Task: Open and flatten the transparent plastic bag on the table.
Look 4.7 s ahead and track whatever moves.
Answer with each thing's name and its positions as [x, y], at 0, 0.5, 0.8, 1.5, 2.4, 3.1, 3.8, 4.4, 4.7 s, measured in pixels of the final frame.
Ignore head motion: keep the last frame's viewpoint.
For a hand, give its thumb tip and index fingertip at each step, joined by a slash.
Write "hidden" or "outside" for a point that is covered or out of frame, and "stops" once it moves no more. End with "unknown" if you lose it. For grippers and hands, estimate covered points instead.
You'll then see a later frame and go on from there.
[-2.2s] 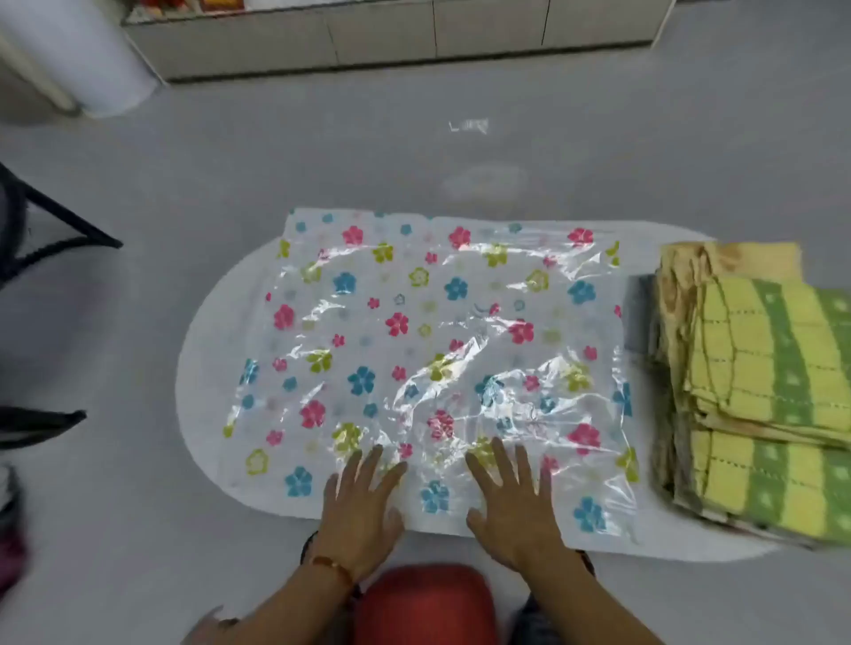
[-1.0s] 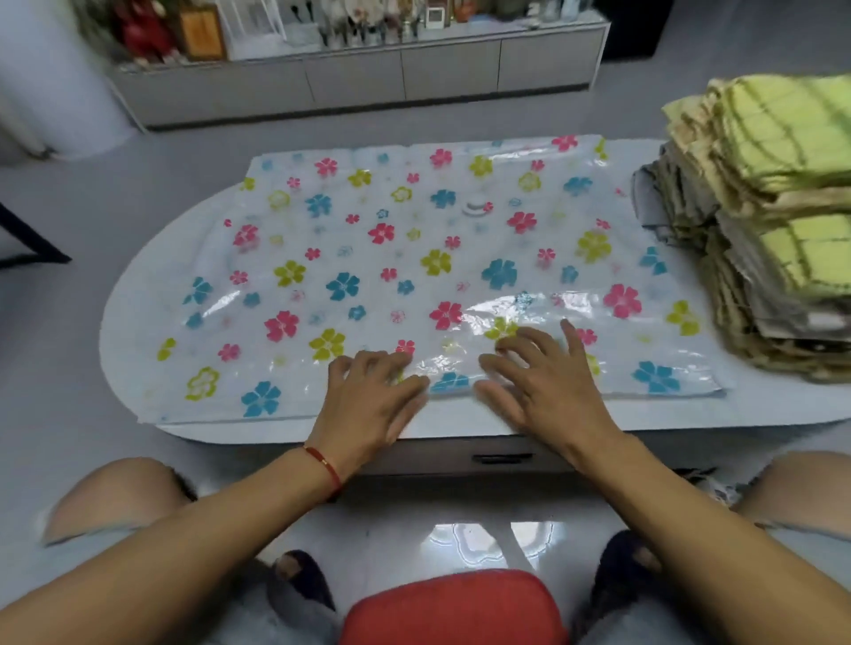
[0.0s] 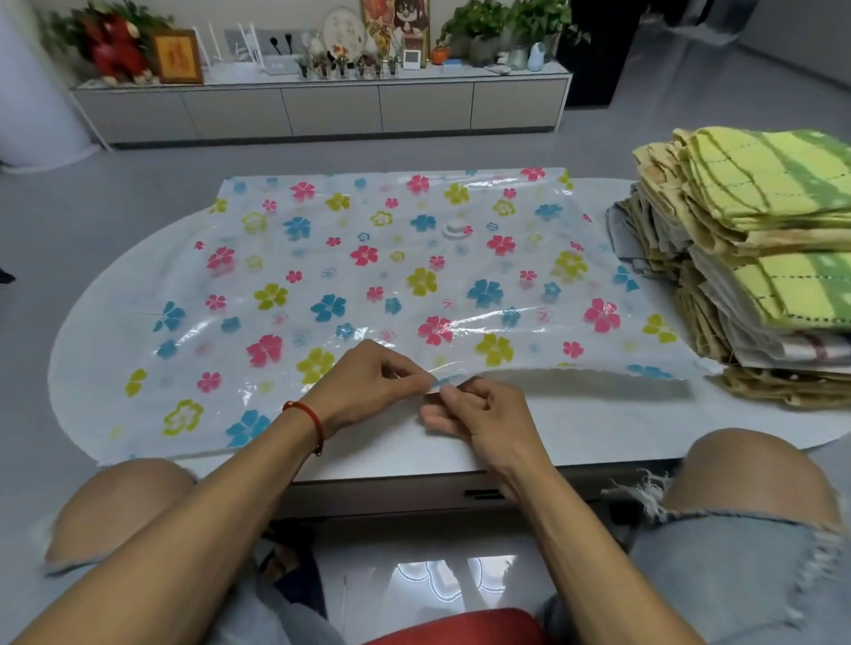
clear floral plastic bag: [399, 290] [404, 289] [404, 282] [402, 286] [401, 281] [396, 289] [407, 287] [404, 285] [418, 280]
left hand: [430, 375]/[436, 379] [439, 394]/[422, 403] [420, 360]/[421, 369] [439, 407]/[451, 356] [425, 408]/[430, 290] [426, 395]/[392, 288] [350, 311]/[376, 306] [324, 336]/[353, 318] [348, 350]/[360, 293]
right hand: [443, 386]/[435, 396] [459, 399]/[441, 423] [462, 413]/[445, 438] [467, 418]/[446, 381] [548, 409]/[556, 341] [606, 395]/[609, 373] [429, 424]/[415, 417] [394, 420]/[381, 406] [373, 402]/[354, 367]

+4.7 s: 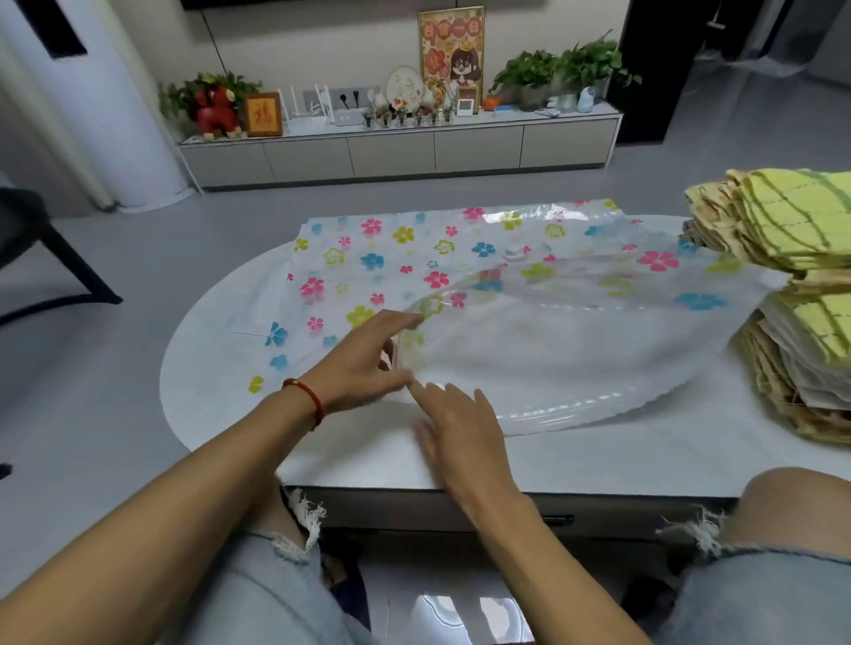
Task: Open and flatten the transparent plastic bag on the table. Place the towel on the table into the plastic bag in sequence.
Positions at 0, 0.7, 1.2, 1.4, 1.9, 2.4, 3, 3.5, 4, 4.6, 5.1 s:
clear floral plastic bag: [472, 309] [492, 315] [496, 324] [495, 317] [482, 312] [421, 330] [446, 322] [435, 334] [422, 325] [441, 305] [455, 318]
green and yellow striped towel: [800, 213] [800, 213] [800, 213] [800, 213] [800, 213] [800, 213] [845, 216] outside [520, 286] [524, 259] [529, 266]
left hand: [411, 368]/[423, 318] [347, 304]/[355, 292] [317, 335]/[355, 320] [295, 282]/[331, 266] [462, 334]/[488, 300] [484, 334]/[509, 259] [497, 333]/[510, 258] [487, 326]/[498, 257] [485, 281]/[507, 180] [491, 286]/[517, 188] [516, 279]/[529, 204]
right hand: [430, 416]/[414, 384] [418, 455]/[417, 445] [380, 453]/[362, 429] [382, 467]/[370, 443] [481, 398]/[512, 357] [560, 349]/[555, 335] outside outside [551, 297]/[542, 265] [556, 276]/[557, 258] [730, 256]/[714, 266]

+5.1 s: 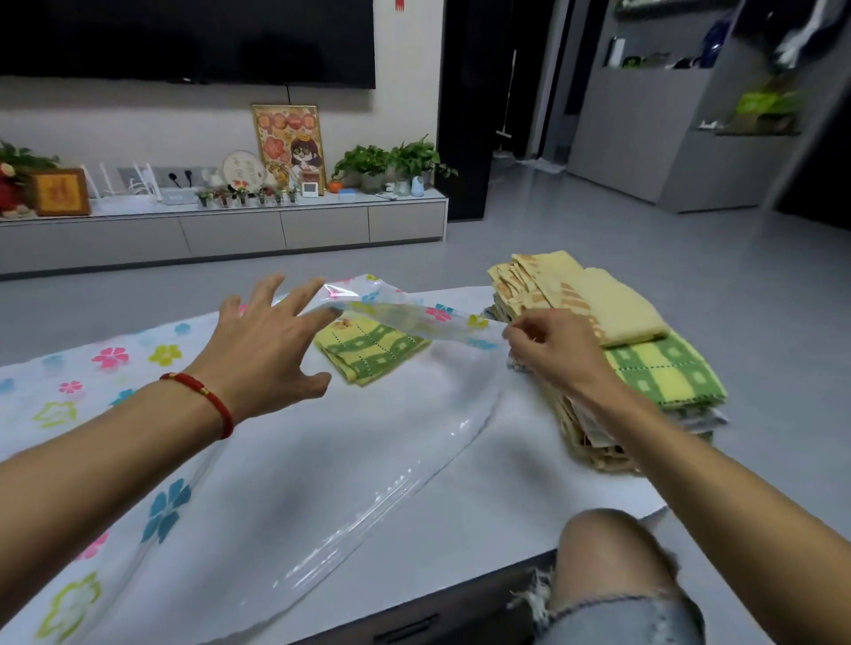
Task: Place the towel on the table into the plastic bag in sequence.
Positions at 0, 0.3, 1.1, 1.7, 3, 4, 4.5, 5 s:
clear floral plastic bag: [273, 432] [276, 439] [197, 448] [196, 463] [260, 443] [232, 433] [253, 438] [255, 429]
yellow towel with orange lettering: [605, 306] [584, 310] [414, 470] [293, 386] [254, 405] stops
green and yellow striped towel: [658, 370] [658, 370] [658, 370] [658, 370] [617, 358] [290, 504] [162, 399] [151, 438]
left hand: [336, 380]/[341, 304] [326, 400]/[336, 345] [270, 405]/[289, 310] [257, 395]/[281, 326] [343, 416]/[356, 347] [192, 592]/[194, 477] [142, 532]/[138, 367] [122, 535]/[129, 372]
right hand: [513, 333]/[505, 342] [607, 313]/[610, 296] [423, 435]/[391, 403] [251, 409]/[261, 394] [665, 358]/[648, 346] [343, 480]/[315, 436] [134, 404]/[135, 353] [82, 499]/[103, 451]

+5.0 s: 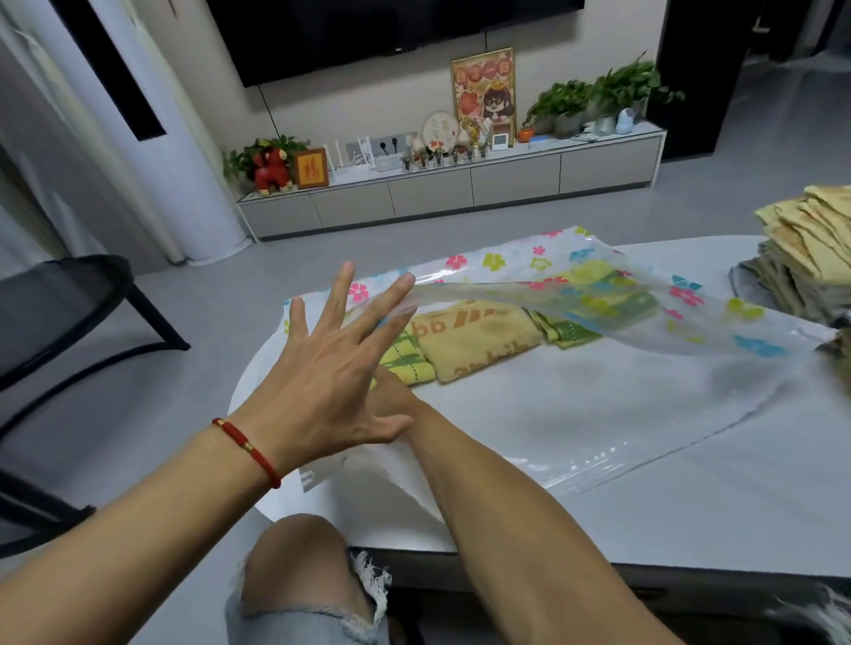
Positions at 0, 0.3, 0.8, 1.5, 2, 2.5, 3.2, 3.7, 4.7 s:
clear floral plastic bag: [512, 359] [508, 357] [488, 371] [501, 383] [479, 380] [498, 352] [520, 368] [526, 376] [478, 378]
green and yellow striped towel: [399, 359] [396, 359] [389, 378] stops
white towel with red and blue stripes: outside outside outside outside outside [587, 289] [580, 299] stops
white towel with pastel stripes: hidden hidden hidden hidden outside outside outside outside [522, 362]
left hand: [413, 425]/[416, 296] [414, 418]/[413, 292] [475, 409]/[482, 320] [567, 389]/[573, 317] [572, 323]/[563, 212] [562, 289]/[557, 179] [587, 333]/[567, 241] [575, 340]/[556, 258] [473, 304]/[480, 228]
right hand: [357, 396]/[365, 364] [380, 384]/[379, 372] [531, 434]/[507, 428] outside outside/[844, 320] [590, 305]/[595, 290] [821, 355]/[825, 358] outside [542, 347]/[518, 322]

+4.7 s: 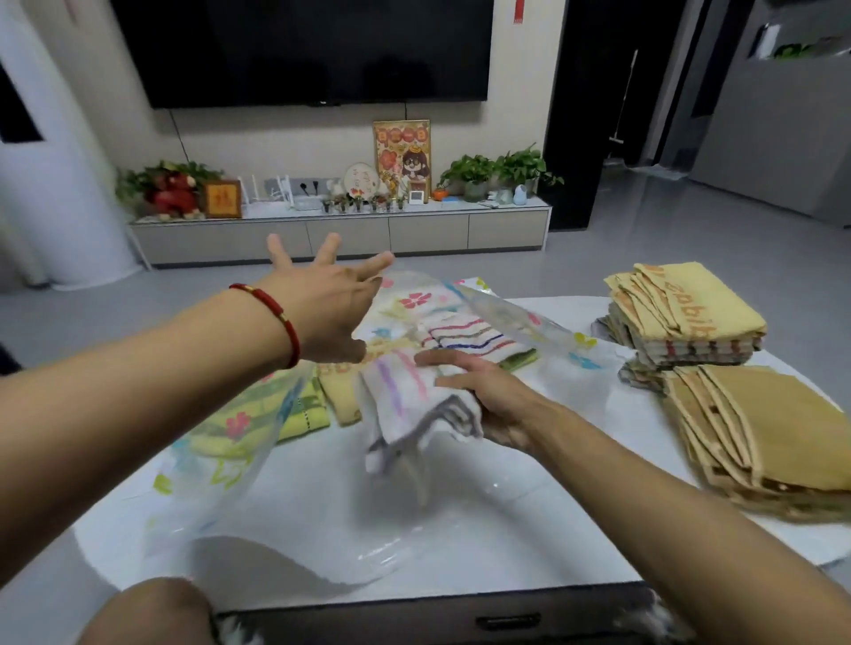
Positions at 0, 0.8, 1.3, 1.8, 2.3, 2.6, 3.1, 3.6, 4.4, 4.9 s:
clear floral plastic bag: [372, 419] [372, 416] [370, 412] [376, 417] [387, 427] [382, 434] [351, 423] [373, 412] stops
white towel with red and blue stripes: [468, 336] [468, 336] [476, 340] [486, 339] stops
white towel with pastel stripes: [412, 403] [383, 363] [398, 363] stops
tan towel with brown dotted trim: [765, 428] [765, 428] [765, 428] [765, 428] [781, 429] [808, 438] [683, 510] [285, 373] [285, 384] [273, 388]
left hand: [370, 347]/[380, 277] [376, 350]/[379, 288] [395, 346]/[397, 284] [446, 368]/[453, 311] [435, 410]/[458, 342] [377, 429]/[412, 375] [313, 479]/[332, 404] [264, 440]/[303, 328] [290, 427]/[309, 317] [378, 393]/[389, 330]
right hand: [434, 389]/[413, 365] [389, 376]/[411, 349] [459, 367]/[490, 362] [553, 419]/[533, 411] [810, 430]/[818, 412] [802, 426]/[776, 395] [681, 437]/[638, 394] [307, 367]/[308, 334] [292, 423]/[284, 413] [420, 436]/[400, 410]

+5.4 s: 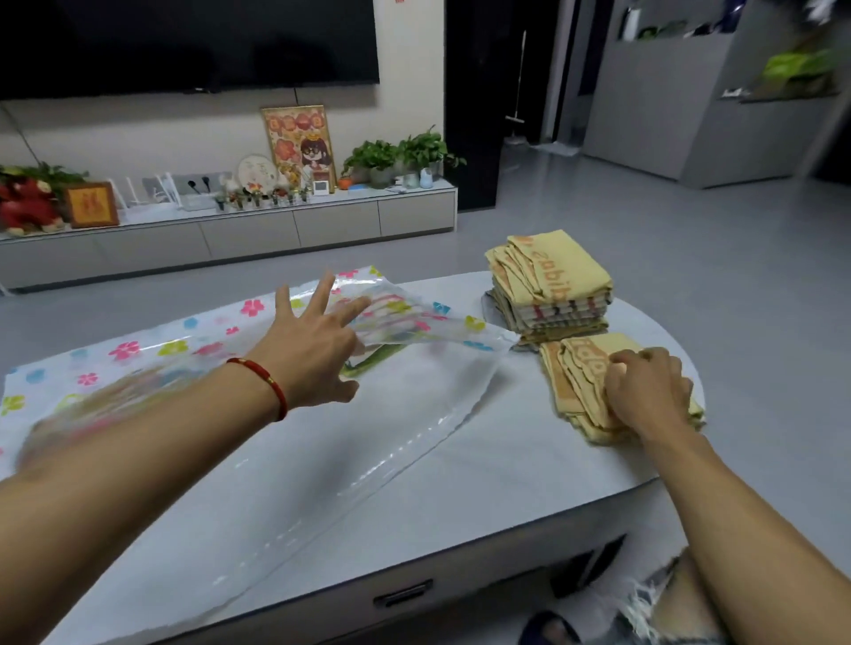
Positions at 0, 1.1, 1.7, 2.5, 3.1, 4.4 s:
yellow towel with orange lettering: [605, 379] [415, 426] [386, 350] [411, 371] stops
yellow towel with orange lettering: hidden [616, 398] [616, 398] [605, 397] [590, 435] [410, 352]
left hand: [357, 389]/[364, 347] [371, 329]/[363, 276] [362, 362]/[366, 309] [388, 362]/[385, 308] [382, 353]/[383, 294] [378, 341]/[390, 286]
right hand: [622, 375]/[616, 366] [438, 396]/[409, 369] [400, 360]/[408, 330] [663, 399]/[654, 371] [595, 404]/[568, 383] [461, 349]/[455, 358]

